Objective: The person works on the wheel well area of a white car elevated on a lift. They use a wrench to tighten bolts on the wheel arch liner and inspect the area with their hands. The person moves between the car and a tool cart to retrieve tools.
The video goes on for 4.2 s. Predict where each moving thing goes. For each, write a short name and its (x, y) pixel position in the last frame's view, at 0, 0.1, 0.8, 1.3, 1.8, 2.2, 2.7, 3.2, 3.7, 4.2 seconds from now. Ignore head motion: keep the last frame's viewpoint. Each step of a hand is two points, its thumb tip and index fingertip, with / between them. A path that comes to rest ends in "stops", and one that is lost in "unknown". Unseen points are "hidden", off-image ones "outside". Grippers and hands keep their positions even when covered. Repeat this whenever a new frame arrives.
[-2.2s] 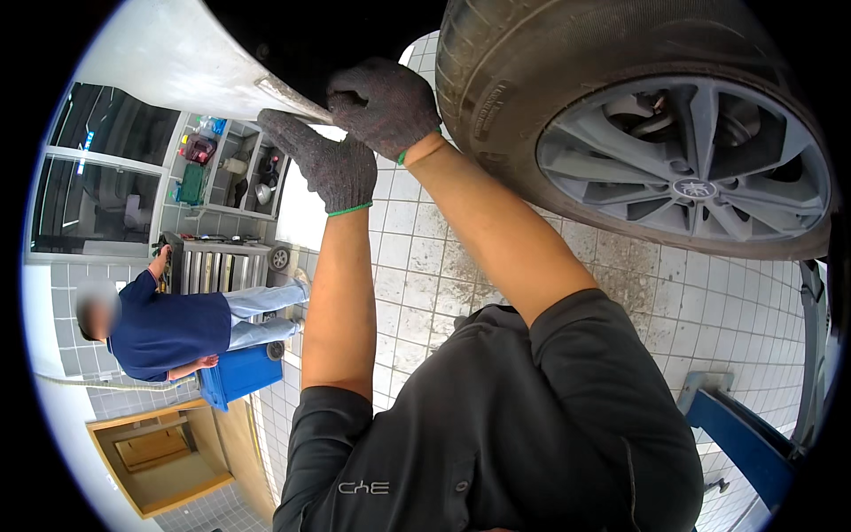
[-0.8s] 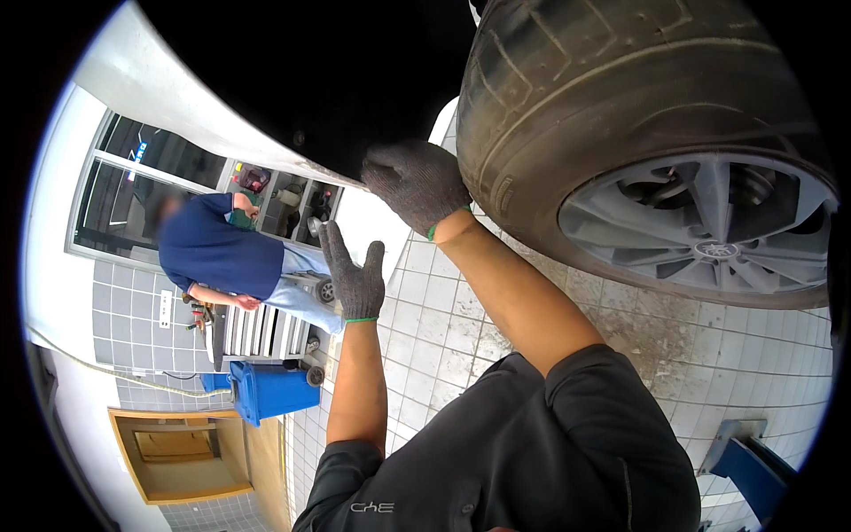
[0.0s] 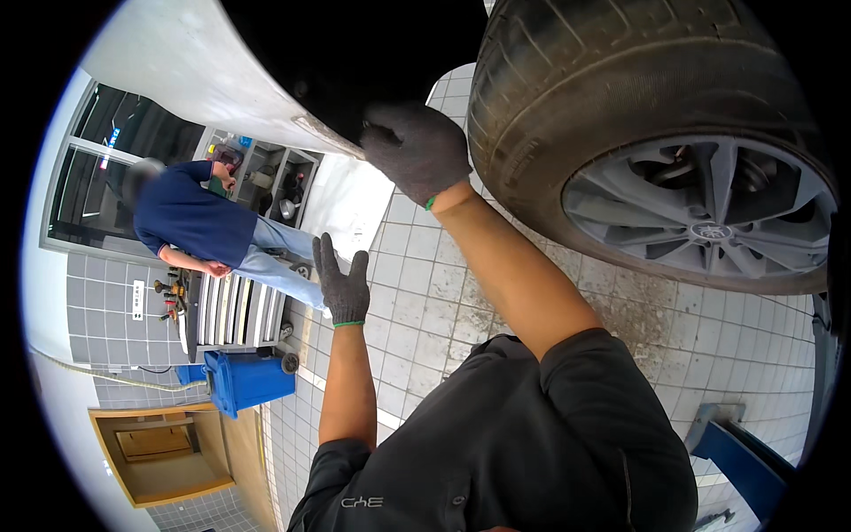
left hand: (362, 255)/(326, 235) (367, 254)/(331, 233) (355, 245)/(328, 220) (373, 172)/(359, 169) (435, 204)/(411, 161) (396, 166)/(394, 142) (448, 153)/(444, 137) (459, 160)/(426, 113) (485, 168)/(415, 84) (440, 169)/(428, 138)
right hand: (369, 141)/(375, 136) (368, 136)/(374, 129) (386, 102)/(390, 94) (407, 73)/(409, 63) (406, 54)/(413, 43) (401, 52)/(404, 39) (403, 159)/(407, 127) (474, 207)/(482, 178) (453, 203)/(463, 182) (414, 83)/(420, 66)

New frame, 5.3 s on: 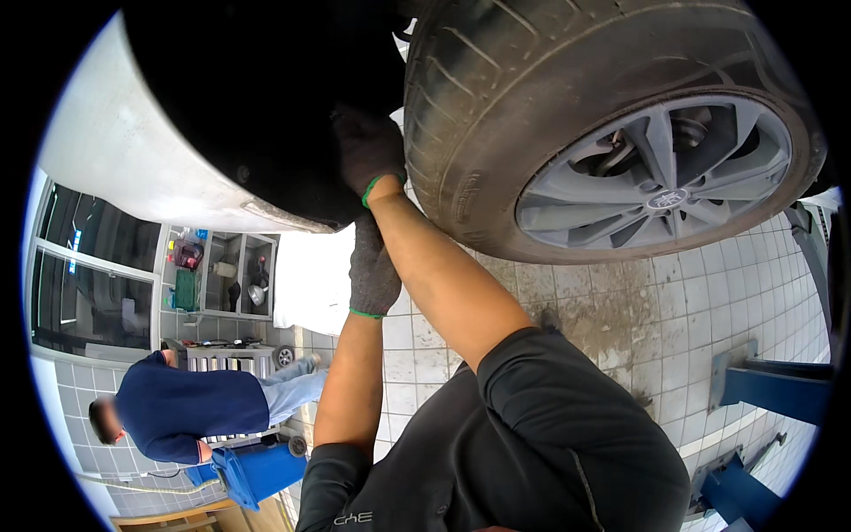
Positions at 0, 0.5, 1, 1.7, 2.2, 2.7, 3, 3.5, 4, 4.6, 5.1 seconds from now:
left hand: (399, 234)/(373, 207) (397, 237)/(375, 208) (390, 264)/(374, 239) (401, 447)/(395, 444) (399, 418)/(392, 412) (402, 439)/(394, 434) (395, 431)/(391, 429) (402, 431)/(397, 427) (401, 436)/(393, 430) stops

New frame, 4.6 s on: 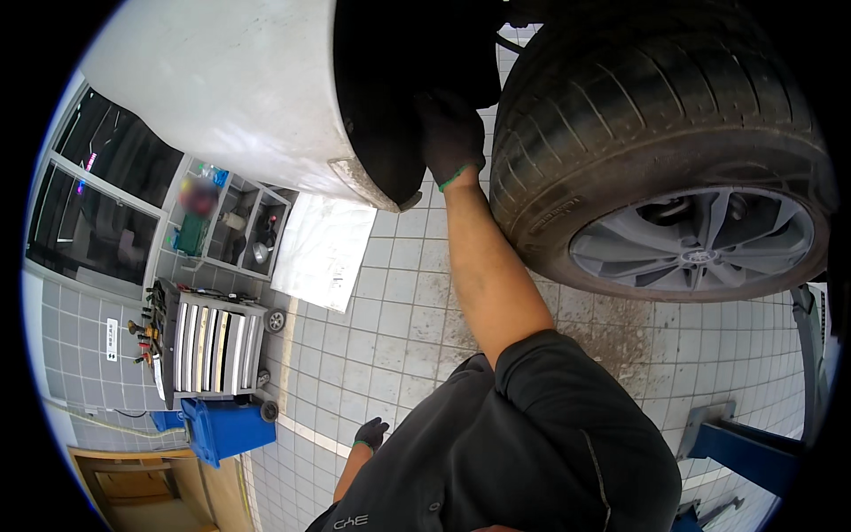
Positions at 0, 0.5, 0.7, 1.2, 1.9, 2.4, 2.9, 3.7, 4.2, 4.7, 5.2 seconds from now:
left hand: (387, 425)/(378, 418) (386, 429)/(377, 422) (389, 425)/(380, 418) (392, 426)/(387, 421) (372, 466)/(368, 463) (385, 444)/(380, 435) (370, 441)/(369, 434) (376, 460)/(376, 455) (374, 423)/(368, 414) (387, 468)/(380, 457) (365, 447)/(356, 438)
right hand: (423, 98)/(424, 93) (411, 103)/(414, 100) (418, 105)/(414, 98) (419, 103)/(417, 87) (488, 67)/(490, 51) (496, 57)/(498, 40) (484, 66)/(488, 46) (463, 79)/(469, 56) (427, 107)/(423, 92) (413, 96)/(414, 89) (403, 102)/(400, 99)

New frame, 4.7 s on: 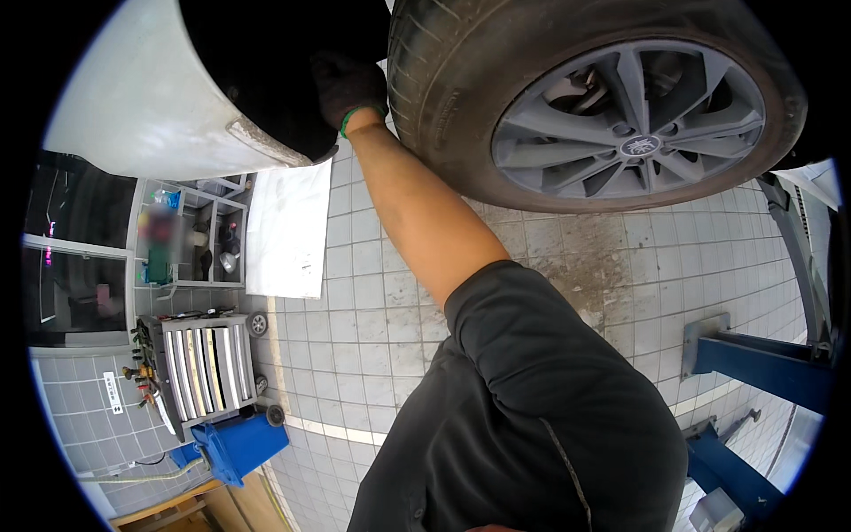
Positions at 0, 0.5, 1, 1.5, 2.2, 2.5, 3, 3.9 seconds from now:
left hand: (391, 438)/(383, 429) (362, 421)/(353, 415) unknown
right hand: (314, 62)/(315, 57) (308, 71)/(307, 70) (303, 70)/(311, 60) (306, 72)/(308, 68) (312, 68)/(311, 64) (309, 65)/(318, 67) (386, 207)/(389, 208) (534, 263)/(539, 266)

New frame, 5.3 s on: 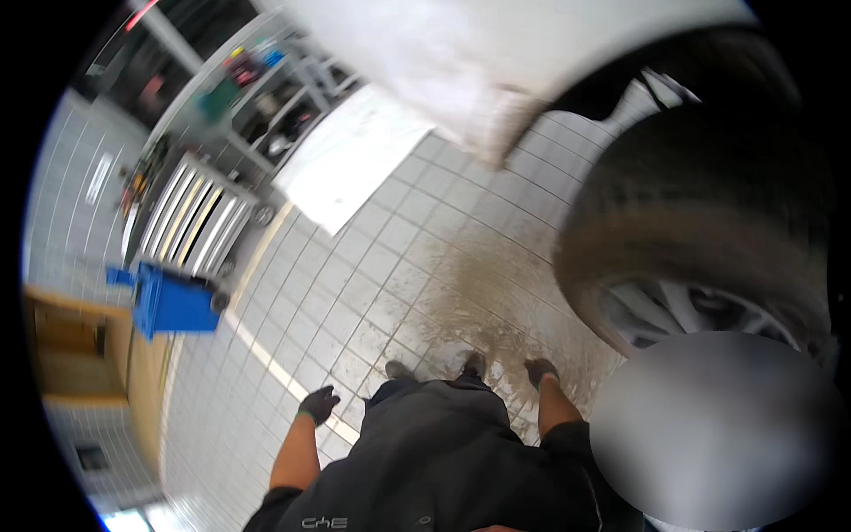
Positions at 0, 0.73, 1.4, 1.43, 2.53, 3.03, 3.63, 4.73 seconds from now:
small ratchet wrench: hidden (142, 191) (142, 191) (142, 191) (138, 193) (139, 187) (155, 170) (168, 202)
short chrome socket: hidden hidden (146, 196) (146, 196) (146, 196) (152, 194) (167, 186) hidden
left hand: (338, 400)/(331, 387) (282, 445)/(284, 442) (229, 372)/(236, 377) (231, 370)/(237, 375) (135, 234)/(134, 234) (139, 194)/(140, 188) (154, 190)/(156, 184) (157, 183)/(160, 181)
right hand: (525, 364)/(531, 363) (418, 296)/(423, 302) (248, 186)/(252, 185) (232, 185)/(237, 183) (147, 188)/(146, 189) (144, 190)/(143, 188) (156, 170)/(158, 176) (168, 207)/(174, 203)

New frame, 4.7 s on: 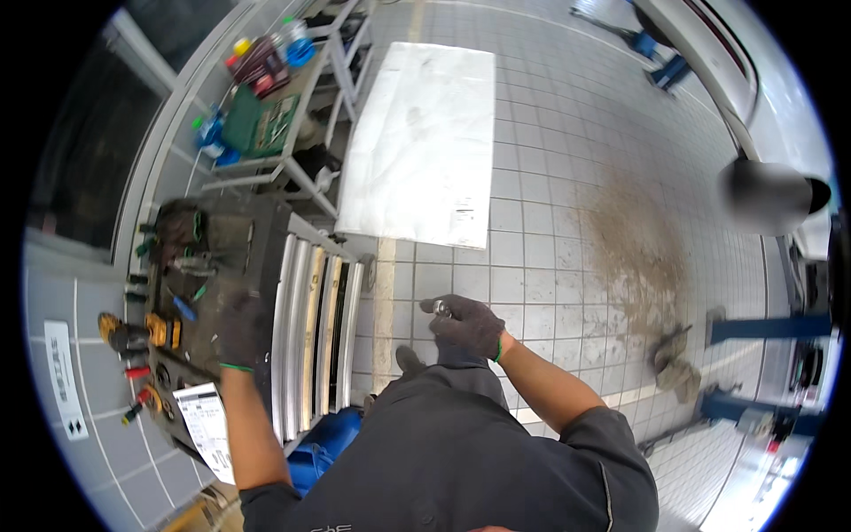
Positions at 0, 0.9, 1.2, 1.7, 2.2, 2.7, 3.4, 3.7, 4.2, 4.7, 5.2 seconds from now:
small ratchet wrench: (441, 310) (704, 360) (731, 355) (756, 306) (766, 268) (759, 224) (761, 203) (754, 163) (747, 133) (752, 136) (756, 139)
slim screwdriver bit socket: hidden (706, 344) (738, 334) (762, 301) (761, 256) (756, 217) (752, 173) (748, 155) (742, 127) (747, 130) (751, 133)
left hand: (257, 309)/(257, 302) (701, 344)/(696, 342) (730, 332)/(732, 330) (755, 300)/(757, 297) (763, 268)/(763, 264) (752, 220)/(751, 216) (752, 202)/(747, 205) (736, 212)/(725, 203) (649, 331)/(637, 334) (660, 294)/(649, 297) (643, 320)/(634, 321)
right hand: (435, 321)/(427, 307) (698, 358)/(705, 344) (739, 352)/(730, 335) (761, 307)/(755, 293) (765, 270)/(760, 259) (750, 226)/(752, 217) (748, 204)/(748, 191) (749, 161)/(744, 151) (743, 133)/(742, 125) (748, 136)/(750, 128) (753, 139)/(754, 131)

